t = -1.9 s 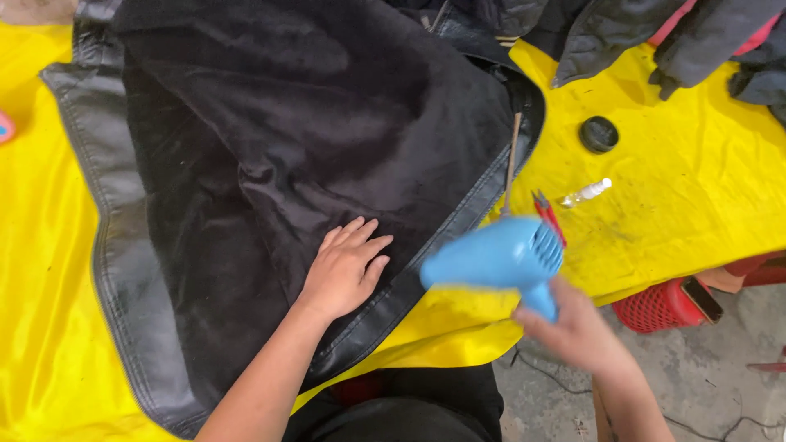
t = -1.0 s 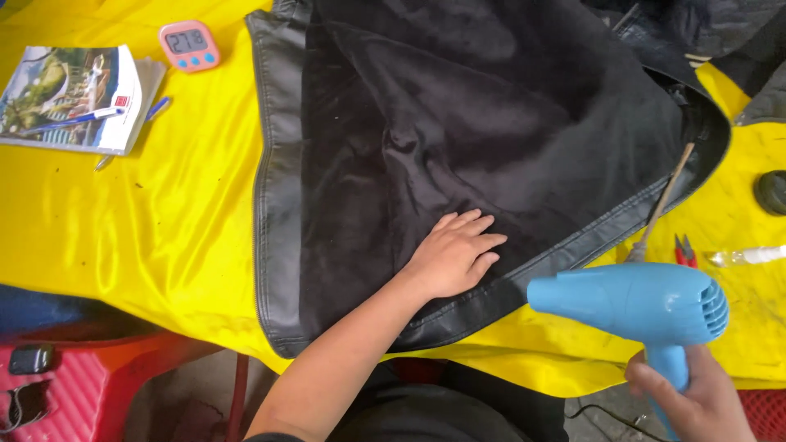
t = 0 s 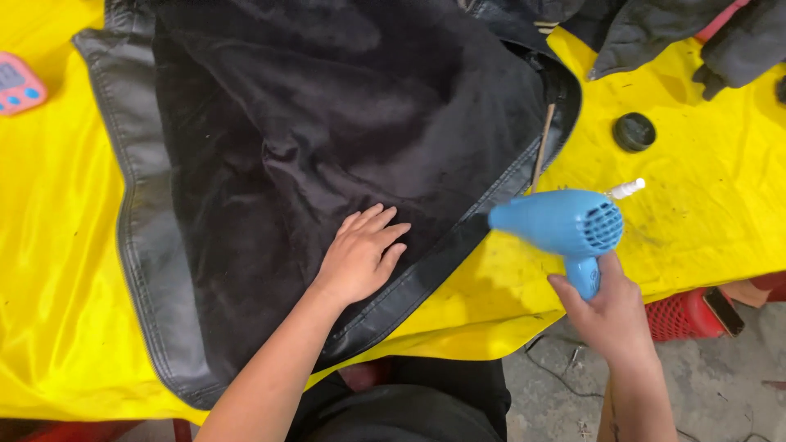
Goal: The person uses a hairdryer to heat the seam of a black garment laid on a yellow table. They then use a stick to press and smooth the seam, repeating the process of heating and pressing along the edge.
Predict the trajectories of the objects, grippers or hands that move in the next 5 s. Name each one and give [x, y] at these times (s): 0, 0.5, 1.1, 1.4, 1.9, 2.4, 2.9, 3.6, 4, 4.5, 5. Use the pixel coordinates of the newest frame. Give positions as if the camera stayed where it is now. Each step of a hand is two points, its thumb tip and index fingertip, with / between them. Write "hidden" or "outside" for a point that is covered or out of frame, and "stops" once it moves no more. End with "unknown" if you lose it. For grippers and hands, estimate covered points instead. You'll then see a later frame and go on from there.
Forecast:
blue hairdryer: [567, 226] [730, 203] [683, 173] [667, 170] [677, 169] stops
black leather jacket: [319, 166] [319, 166] [319, 166] [319, 166] [325, 156] [344, 164] [374, 123] [338, 134] [338, 133] [348, 139] [378, 106]
wooden stick with padded tip: [542, 150] [542, 150] [542, 150] [542, 150] [542, 150] [561, 161] [581, 173] [618, 212] [596, 93] [534, 149] [690, 105]
left hand: [404, 244]/[409, 226] [404, 246]/[408, 226] [405, 246]/[410, 227] [403, 244]/[408, 225] [375, 241]/[380, 227] [229, 241]/[178, 213] [280, 97]/[283, 71] [212, 111]/[183, 52] [178, 155]/[143, 123] [299, 30]/[257, 29] outside
right hand: [555, 278]/[579, 255] [662, 247]/[691, 236] [645, 200]/[685, 203] [646, 193]/[674, 199] [495, 217]/[526, 192] [513, 169]/[554, 150] [533, 193]/[540, 175] [545, 242]/[546, 240] [532, 118]/[576, 103] [516, 177]/[526, 161] [635, 129]/[639, 109]

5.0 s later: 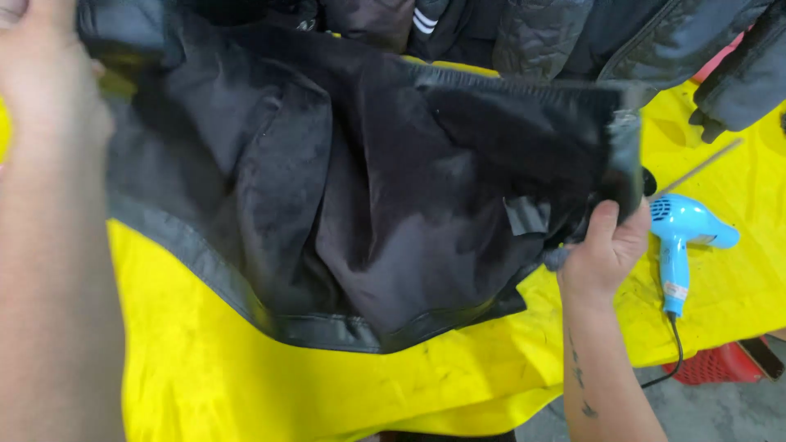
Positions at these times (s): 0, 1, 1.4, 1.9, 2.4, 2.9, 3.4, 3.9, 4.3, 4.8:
black leather jacket: [356, 190] [304, 231] [310, 234] [300, 243] [300, 243] [291, 221] [262, 165] [303, 213] [283, 225] [308, 233]
wooden stick with padded tip: [669, 187] [510, 258] [479, 297] [559, 319] [576, 286] [564, 318] [577, 252] [589, 192] [597, 149] [567, 217]
left hand: outside [328, 376]/[312, 316] [327, 377]/[329, 358] [366, 369]/[368, 339] [429, 371]/[438, 331] [421, 261]/[431, 248] [354, 252]/[382, 226] [372, 397]/[398, 337] [418, 399]/[407, 339] [289, 349]/[265, 309]
right hand: [617, 205]/[619, 184] [469, 291]/[515, 248] [489, 319]/[491, 319] [534, 321]/[512, 324] [538, 296]/[525, 291] [515, 320]/[504, 318] [424, 229]/[430, 208] [521, 127]/[532, 123] [616, 177]/[616, 182] [590, 231]/[613, 222]

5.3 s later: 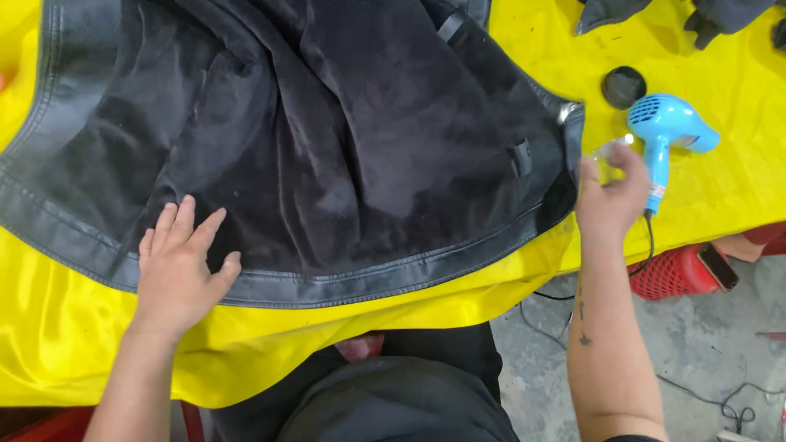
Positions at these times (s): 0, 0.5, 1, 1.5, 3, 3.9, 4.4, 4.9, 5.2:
wooden stick with padded tip: [525, 174] [492, 244] [420, 258] [463, 248] [625, 136] hidden hidden hidden [639, 110]
left hand: [241, 251]/[224, 211] [379, 272]/[380, 236] [375, 265]/[373, 228] [329, 270]/[319, 231] [323, 265]/[295, 226] [322, 274]/[308, 230] [329, 266]/[318, 228] stops
right hand: [590, 158]/[611, 149] [432, 235]/[427, 240] [388, 267]/[394, 254] [437, 246]/[435, 244] [565, 153]/[569, 146] [625, 73]/[636, 73] unknown

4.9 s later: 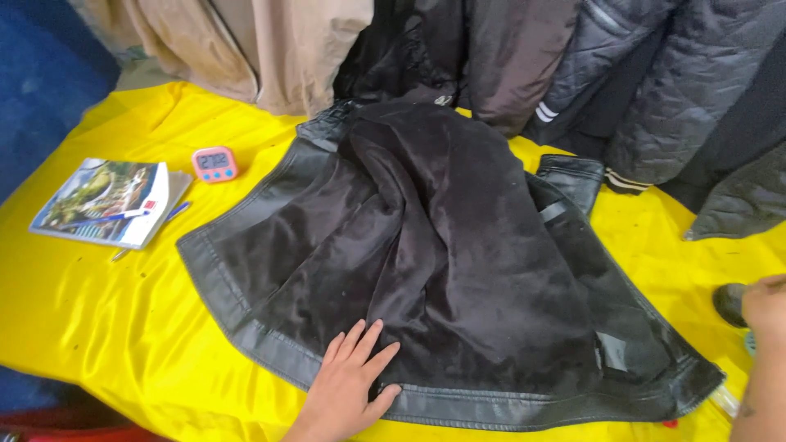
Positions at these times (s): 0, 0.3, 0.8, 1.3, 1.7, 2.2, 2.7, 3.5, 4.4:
wooden stick with padded tip: hidden [765, 335] [603, 381] [504, 408] [545, 427] [592, 416] [556, 420] [577, 418] [507, 421]
left hand: [401, 385]/[399, 345] [403, 387]/[399, 347] [390, 381]/[410, 365] [438, 410]/[455, 382] [440, 409]/[458, 379] [435, 408]/[451, 378] [433, 407]/[449, 382] stops
right hand: [760, 281]/[772, 277] outside [553, 382]/[551, 379] [469, 401]/[470, 395] [489, 408]/[492, 401] [538, 406]/[543, 406] [504, 401]/[508, 398] [521, 401]/[528, 398] [453, 412]/[461, 404]

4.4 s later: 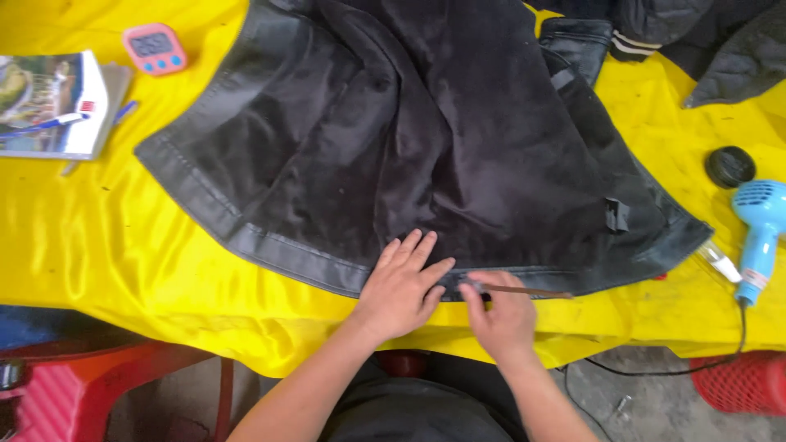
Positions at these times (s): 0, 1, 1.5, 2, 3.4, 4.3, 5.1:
wooden stick with padded tip: [513, 290] [566, 294] [620, 294] [632, 280] [585, 301] [584, 304] [584, 293]
right hand: [461, 289]/[468, 281] [498, 280]/[507, 274] [527, 276]/[538, 267] [550, 270]/[561, 271] [524, 276]/[535, 272] [507, 284]/[513, 276] [517, 280]/[526, 271]

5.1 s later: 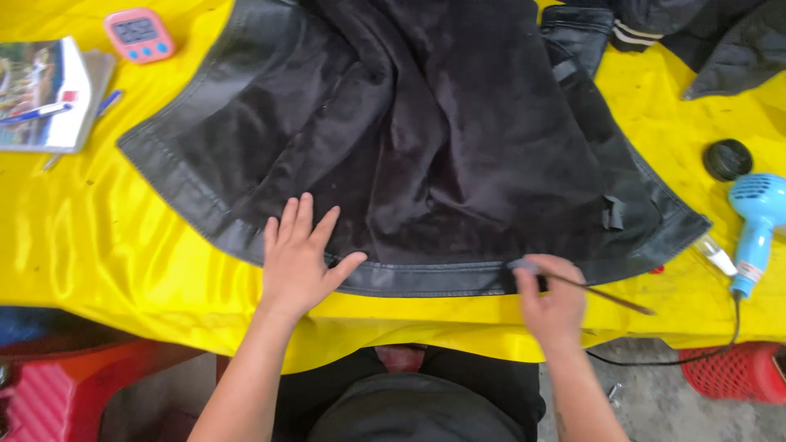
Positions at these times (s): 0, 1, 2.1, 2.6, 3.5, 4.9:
wooden stick with padded tip: [582, 287] [561, 293] [531, 299] [721, 312] outside [727, 196]
left hand: [364, 256]/[337, 212] [363, 254]/[335, 211] [364, 253]/[337, 210] [367, 252]/[338, 209] [428, 292]/[427, 253] [453, 307]/[448, 267]
right hand: [515, 274]/[525, 265] [502, 277]/[508, 272] [485, 281]/[488, 274] [626, 277]/[622, 278] [694, 268]/[691, 273] [704, 252]/[713, 233]

